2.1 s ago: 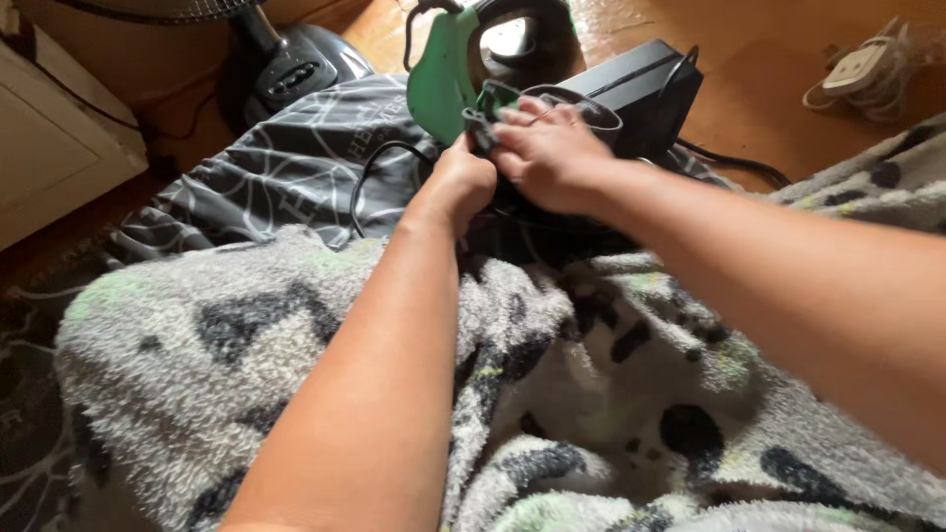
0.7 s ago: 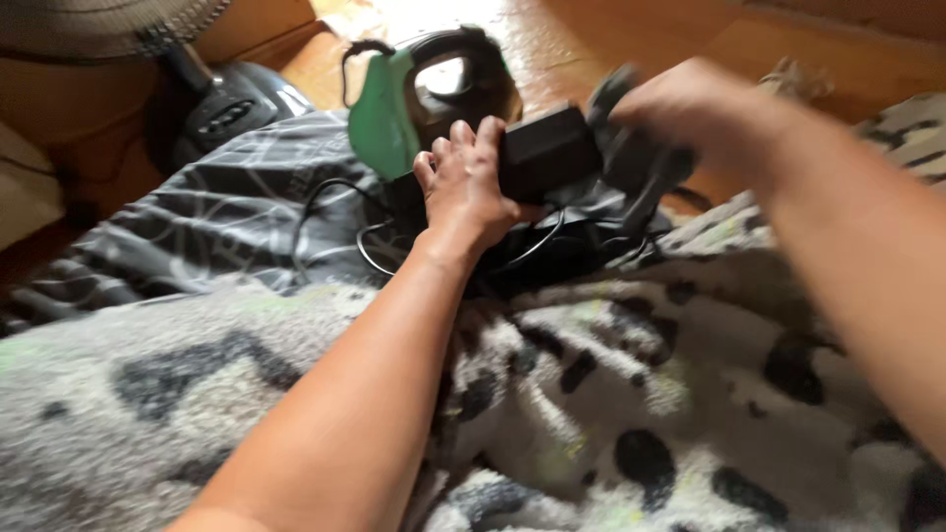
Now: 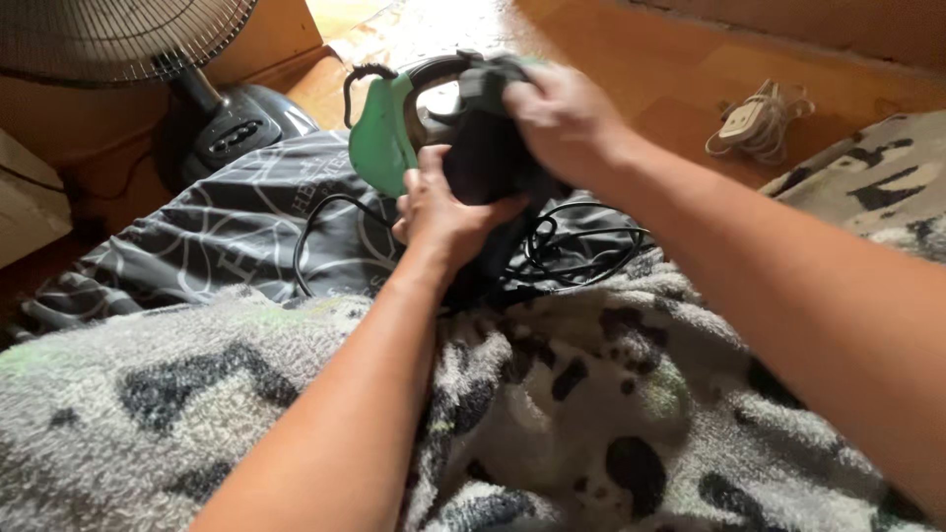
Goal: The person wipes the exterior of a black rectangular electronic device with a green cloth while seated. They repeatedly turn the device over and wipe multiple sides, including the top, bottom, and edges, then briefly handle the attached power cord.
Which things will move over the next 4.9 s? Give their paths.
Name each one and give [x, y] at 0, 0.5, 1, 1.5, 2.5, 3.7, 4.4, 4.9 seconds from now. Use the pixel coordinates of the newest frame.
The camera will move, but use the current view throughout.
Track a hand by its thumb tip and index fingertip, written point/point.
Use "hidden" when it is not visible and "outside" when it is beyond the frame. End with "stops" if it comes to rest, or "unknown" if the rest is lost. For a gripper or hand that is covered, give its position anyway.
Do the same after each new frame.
black rectangular charger: [492, 185] [513, 187] [532, 193] [519, 229] [513, 212] [506, 227] [566, 208] [546, 238]
green and grey cloth: [500, 89] [549, 82] [471, 167] [552, 129] [575, 141] [561, 185] [503, 191] [513, 183]
left hand: [528, 198]/[451, 143] [536, 218]/[465, 152] [490, 253]/[447, 183] [465, 185]/[429, 192] [491, 222]/[414, 216] [400, 218]/[384, 224] [419, 179]/[459, 215] [408, 186]/[437, 222]
right hand: [520, 87]/[517, 106] [538, 94]/[554, 82] [493, 202]/[479, 190] [520, 191]/[522, 155] [564, 156]/[579, 161] [522, 238]/[545, 199] [483, 243]/[468, 200] [513, 230]/[505, 192]

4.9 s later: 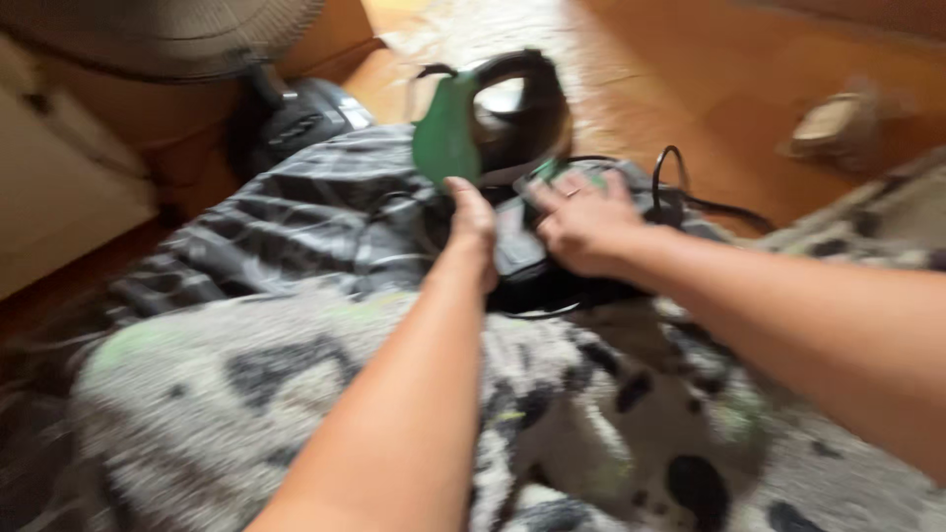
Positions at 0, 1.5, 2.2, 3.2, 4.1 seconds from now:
black rectangular charger: [579, 236] [556, 239] [570, 218] [558, 223] [603, 217]
green and grey cloth: [550, 180] [599, 186] [633, 126] [593, 157] [496, 199]
left hand: [446, 180]/[470, 217] [441, 181]/[435, 214] [509, 233]/[481, 163] [494, 266]/[472, 200] [513, 298]/[502, 255]
right hand: [549, 227]/[541, 189] [583, 215]/[586, 172] [620, 159]/[605, 153] [569, 187]/[561, 167] [488, 262]/[463, 202]

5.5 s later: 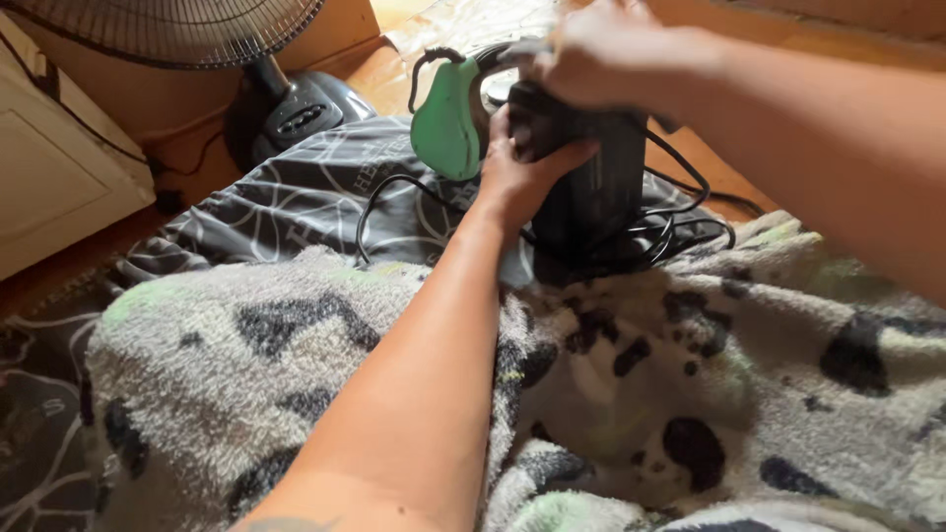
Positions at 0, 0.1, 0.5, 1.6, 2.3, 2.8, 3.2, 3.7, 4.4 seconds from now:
black rectangular charger: [588, 177] [588, 197] [592, 180] [582, 197] [587, 152] [596, 191] [606, 148] [683, 189] [599, 202]
green and grey cloth: [535, 62] [540, 84] [547, 58] [513, 95] outside [529, 99] [622, 9] [590, 132] [543, 127]
left hand: [582, 164]/[532, 113] [580, 165]/[532, 116] [589, 167]/[533, 115] [573, 158]/[513, 109] [596, 171]/[523, 110] [620, 190]/[553, 128] [619, 194]/[569, 132] [619, 225]/[582, 154] [551, 171]/[526, 148]
right hand: [509, 80]/[534, 54] [511, 93]/[523, 66] [544, 96]/[552, 85] [527, 128]/[524, 89] [547, 74]/[542, 39] [544, 116]/[535, 69] [609, 64]/[631, 26] [599, 174]/[606, 144] [555, 169]/[540, 141]

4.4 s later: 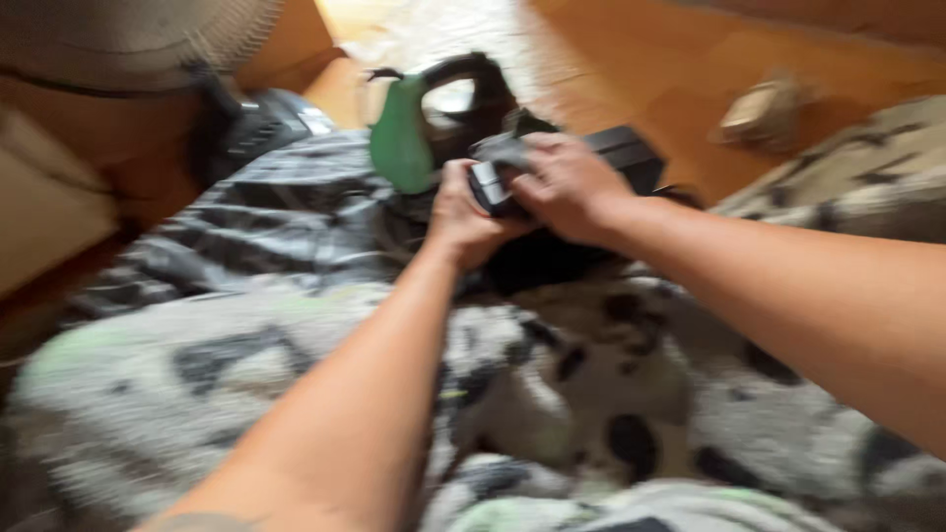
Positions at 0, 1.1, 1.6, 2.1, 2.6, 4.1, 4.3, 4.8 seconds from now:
black rectangular charger: [569, 214] [591, 200] [612, 195] [596, 211] [582, 216] [552, 190] [568, 191] [624, 188]
green and grey cloth: [511, 148] [658, 116] [673, 103] [606, 118] [576, 124] [612, 175] [510, 151] [566, 158]
left hand: [519, 189]/[500, 167] [565, 174]/[541, 151] [584, 190]/[551, 146] [559, 204]/[532, 160] [541, 208]/[505, 160] [493, 158]/[466, 144] [480, 156]/[467, 155] [513, 166]/[513, 170]
right hand: [524, 186]/[511, 160] [634, 139]/[629, 123] [636, 144]/[628, 128] [583, 155]/[580, 139] [555, 157]/[551, 141] [554, 181]/[531, 159] [510, 190]/[498, 155] [535, 221]/[534, 168]

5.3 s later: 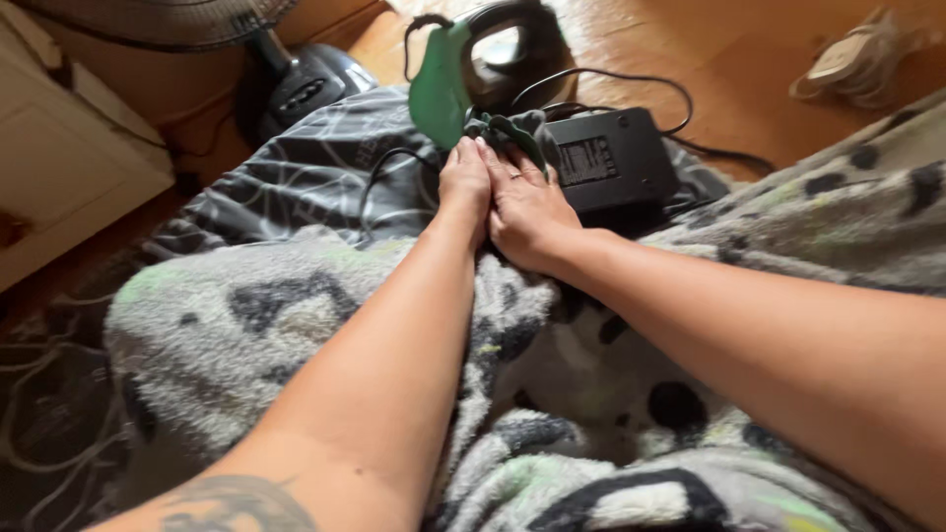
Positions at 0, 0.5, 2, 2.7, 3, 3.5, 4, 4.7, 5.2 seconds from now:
black rectangular charger: [587, 170] [586, 169] [535, 181] [527, 179] [514, 181] [507, 188] [533, 193] [545, 211] [528, 212]
green and grey cloth: [517, 139] [510, 133] [572, 127] [587, 114] [549, 111] [508, 111] [496, 95] [557, 149] [564, 152]
left hand: [466, 132]/[474, 137] [465, 140]/[478, 138] [439, 135]/[450, 137] [430, 137]/[441, 135] [412, 135]/[428, 133] [424, 128]/[437, 126] [413, 112]/[428, 121] [464, 139]/[465, 130] [415, 124]/[415, 116]
right hand: [506, 208]/[498, 174] [511, 190]/[496, 153] [525, 180]/[524, 130] [549, 157]/[527, 110] [523, 154]/[525, 92] [518, 140]/[527, 117] [512, 116]/[526, 116] [562, 156]/[575, 138] [548, 155]/[564, 142]

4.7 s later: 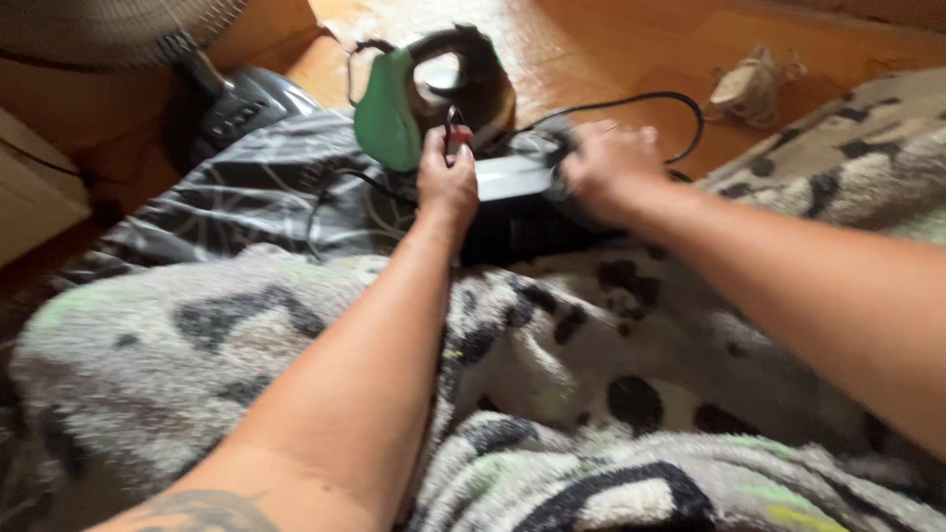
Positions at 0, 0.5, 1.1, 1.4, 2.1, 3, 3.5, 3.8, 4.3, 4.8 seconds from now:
black rectangular charger: [544, 204] [528, 204] [580, 187] [521, 203] [547, 212] stops
green and grey cloth: [553, 152] [559, 155] [489, 154] [591, 174] [558, 88] [540, 138] [605, 10] [518, 32] [638, 35] [622, 43]
black power cord: [650, 96] [650, 96] [650, 96] [553, 113] [492, 82] [719, 84] [682, 161] [687, 112] [589, 88] [567, 100]
left hand: [464, 142]/[465, 134] [417, 126]/[417, 120] [443, 134]/[438, 145] [416, 131]/[398, 122] [426, 80]/[443, 62] [475, 91]/[458, 92] [491, 72]/[493, 40] [491, 4]/outside [563, 116]/[557, 33] [526, 70]/[514, 6]
right hand: [558, 158]/[570, 142] [545, 157]/[559, 146] [494, 197]/[507, 184] [585, 143]/[595, 148] [574, 40]/[548, 42] [529, 153]/[535, 124] outside/[559, 15] [493, 43]/[469, 50] [617, 1]/[597, 0] [520, 71]/[508, 84]

